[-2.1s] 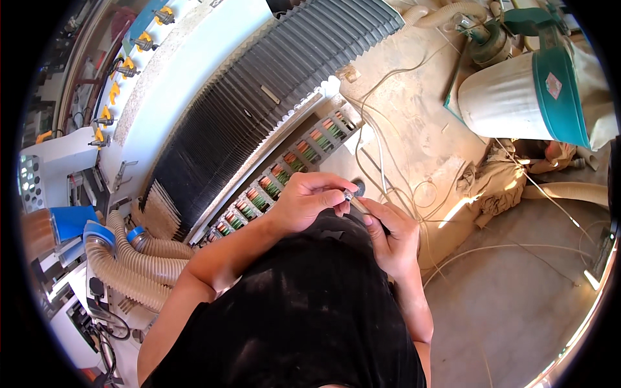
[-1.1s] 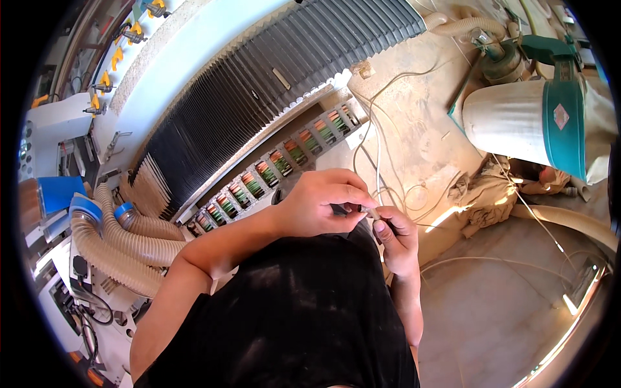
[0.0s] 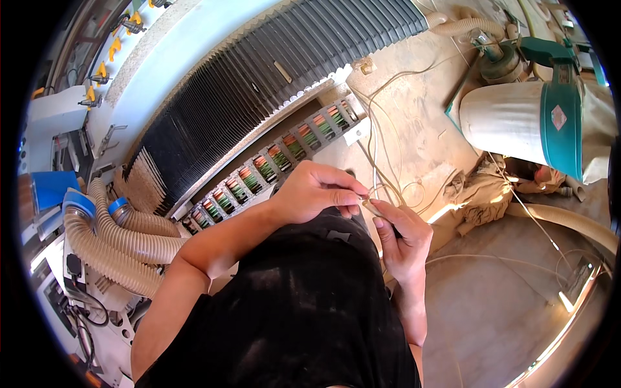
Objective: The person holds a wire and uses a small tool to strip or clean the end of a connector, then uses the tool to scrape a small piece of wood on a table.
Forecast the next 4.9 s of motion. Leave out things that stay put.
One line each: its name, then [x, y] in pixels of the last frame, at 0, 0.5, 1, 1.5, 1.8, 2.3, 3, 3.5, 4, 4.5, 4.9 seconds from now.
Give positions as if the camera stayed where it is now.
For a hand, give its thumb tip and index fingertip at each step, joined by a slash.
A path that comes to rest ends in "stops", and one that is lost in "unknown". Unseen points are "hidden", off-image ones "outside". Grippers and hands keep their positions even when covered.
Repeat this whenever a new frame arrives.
tan flexible air hose: [374, 210] [368, 229] [366, 236] [345, 236] [350, 251] [406, 292] [416, 315] [467, 297] [437, 303] [431, 307] [425, 315]
small metal collar nut: [363, 199] [358, 223] [356, 234] [337, 229] [356, 247] [392, 282] [415, 310] [429, 309] [441, 309] [426, 304] [424, 315]
left hand: [355, 199]/[364, 193] [356, 232]/[361, 216] [352, 243]/[354, 230] [337, 235]/[340, 227] [342, 259]/[348, 242] [388, 286]/[393, 272] [408, 316]/[418, 308] [423, 311]/[422, 305] [431, 314]/[444, 308] [422, 316]/[416, 306] [418, 322]/[418, 317]
right hand: [377, 216]/[377, 202] [369, 235]/[370, 226] [361, 244]/[359, 240] [353, 242]/[354, 231] [356, 261]/[359, 252] [408, 293]/[419, 289] [416, 311]/[427, 310] [427, 309]/[433, 312] [435, 308]/[433, 304] [435, 306]/[442, 307] [424, 316]/[431, 317]

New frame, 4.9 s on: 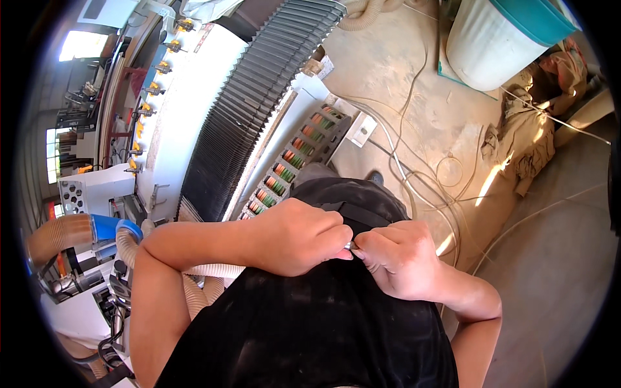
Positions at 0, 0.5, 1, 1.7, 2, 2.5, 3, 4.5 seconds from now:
tan flexible air hose: [357, 248] [353, 247] [426, 219] [347, 195] [341, 175] [286, 158] [254, 137] [304, 138]
small metal collar nut: [348, 245] [346, 247] [337, 245] [361, 247] [344, 228] [295, 162] [251, 146] [307, 143]
metal quick-connect fitting: [222, 119] [222, 119] [222, 119] [222, 119] [222, 119] [222, 119] [238, 124] hidden
left hand: [345, 259]/[329, 244] [338, 256]/[330, 241] [339, 256]/[329, 245] [360, 257]/[364, 236] [343, 232]/[333, 218] [271, 158]/[276, 150] [242, 130]/[239, 126] [270, 153]/[269, 153]
right hand: [362, 253]/[368, 252] [353, 255]/[353, 261] [357, 256]/[361, 254] [349, 240]/[341, 229] [335, 224]/[331, 211] [292, 167]/[293, 153] [245, 147]/[259, 137] [302, 145]/[308, 143]

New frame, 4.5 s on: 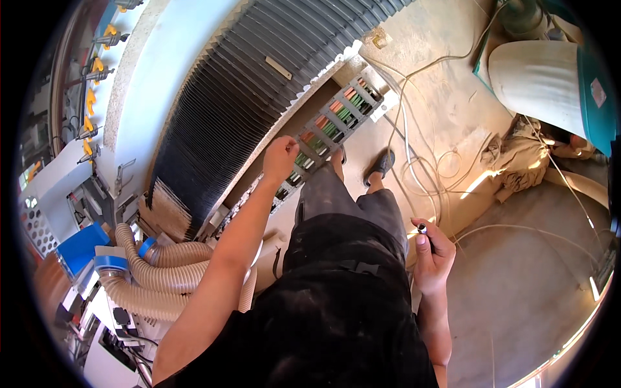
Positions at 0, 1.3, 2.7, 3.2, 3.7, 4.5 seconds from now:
tan flexible air hose: [414, 213] [411, 212] [401, 199] [400, 204] [408, 204] [459, 283]
left hand: [297, 147]/[294, 145] [322, 147]/[318, 142] [318, 137]/[315, 138] [318, 142]/[316, 143] [361, 195]/[361, 195] [407, 287]/[405, 277]
right hand: [419, 233]/[416, 222] [417, 228]/[410, 229] [399, 227]/[397, 227] [397, 233]/[397, 231] [393, 236]/[392, 229] [409, 275]/[404, 263]

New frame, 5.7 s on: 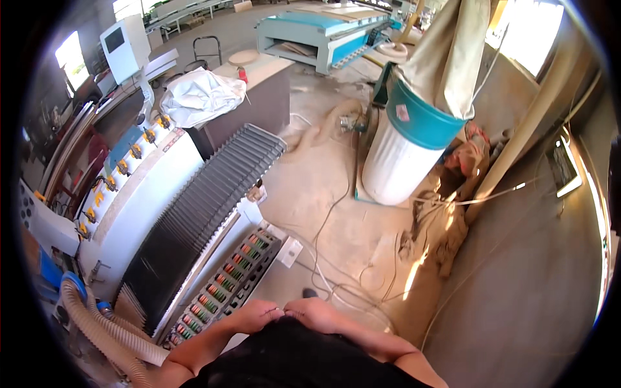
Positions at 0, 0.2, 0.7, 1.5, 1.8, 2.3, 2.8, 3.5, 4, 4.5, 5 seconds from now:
tan flexible air hose: [354, 296] [362, 285] [349, 275] [298, 222] [334, 217] [340, 200] [313, 194] hidden hidden [317, 178] [324, 175]
left hand: [281, 315]/[276, 317] [297, 307]/[290, 306] [302, 290]/[292, 293] [287, 223]/[279, 232] [325, 223]/[321, 230] [334, 201]/[331, 206] [316, 206]/[313, 210] [286, 223]/[288, 231] [301, 210]/[299, 215] [315, 179]/[306, 180] [317, 174]/[313, 176]
right hand: [289, 313]/[287, 312] [298, 304]/[296, 306] [302, 290]/[298, 291] [355, 204]/[350, 185] [374, 171]/[369, 165] [367, 192]/[364, 184] [323, 202]/[320, 206] [292, 217]/[291, 215] [303, 206]/[298, 211] [317, 179]/[312, 182] [323, 169]/[320, 174]

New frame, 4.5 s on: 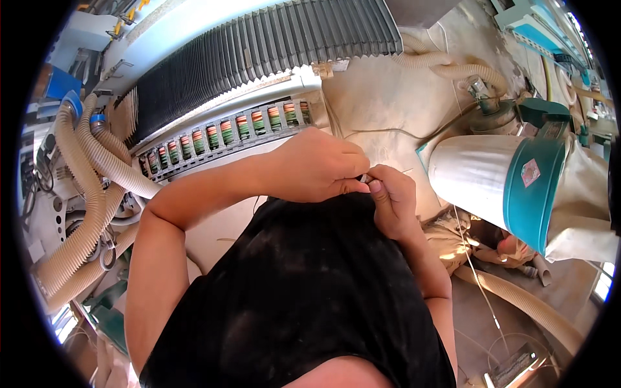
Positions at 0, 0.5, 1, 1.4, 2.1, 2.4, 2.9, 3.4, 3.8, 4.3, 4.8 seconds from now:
tan flexible air hose: [372, 179] [381, 189] [402, 204] [401, 199] [398, 188] [402, 198] [408, 211] [414, 200] [418, 191] [432, 213] [423, 198]
small metal collar nut: [365, 178] [385, 174] [393, 200] [398, 216] [377, 221] [373, 223] [398, 207] [397, 205] [394, 198] [391, 188] [386, 176]
metal quick-connect fitting: [360, 178] [362, 172] [372, 200] [384, 210] [367, 219] [367, 222] [367, 194] [374, 200] [372, 215] [373, 200] [375, 182]
left hand: [362, 192]/[352, 174] [369, 192]/[367, 178] [356, 212]/[363, 194] [371, 222]/[373, 203] [354, 231]/[350, 217] [352, 230]/[355, 215] [357, 205]/[363, 190] [363, 203]/[375, 196] [385, 235]/[362, 217] [323, 205]/[311, 202] [385, 157]/[371, 195]
right hand: [370, 182]/[361, 176] [389, 183]/[381, 179] [392, 205]/[388, 188] [397, 218]/[385, 206] [375, 229]/[376, 211] [371, 232]/[372, 221] [398, 215]/[396, 206] [398, 216]/[392, 209] [383, 225]/[389, 219] [464, 223]/[454, 227] [388, 200]/[399, 165]

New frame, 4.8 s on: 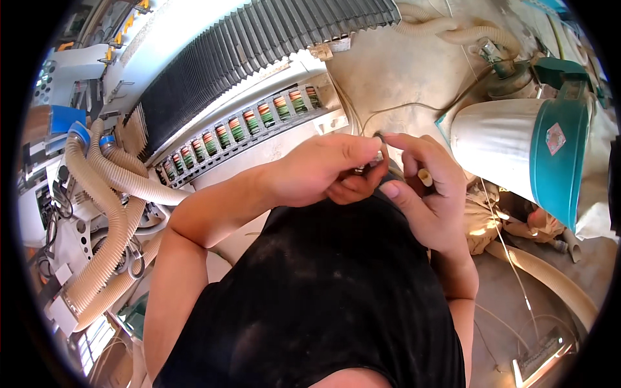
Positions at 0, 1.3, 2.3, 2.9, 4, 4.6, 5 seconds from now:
tan flexible air hose: [425, 178] [436, 174] hidden [396, 146] [430, 163] [466, 99] [500, 89]
small metal collar nut: [376, 157] [393, 169] hidden hidden hidden hidden hidden
metal quick-connect fitting: [364, 166] [372, 168] [377, 137] [364, 109] [354, 132] [456, 106] [440, 100]
left hand: [370, 135]/[362, 180] [380, 187]/[366, 149] [383, 151]/[395, 126] [375, 119]/[378, 109] [355, 136]/[362, 126] [456, 108]/[460, 98] [448, 97]/[443, 91]
right hand: [384, 185]/[392, 142] [386, 180]/[393, 160] [384, 141]/[378, 139] [404, 147]/[391, 142] [367, 151]/[362, 144] [460, 116]/[454, 111] [459, 100]/[458, 97]

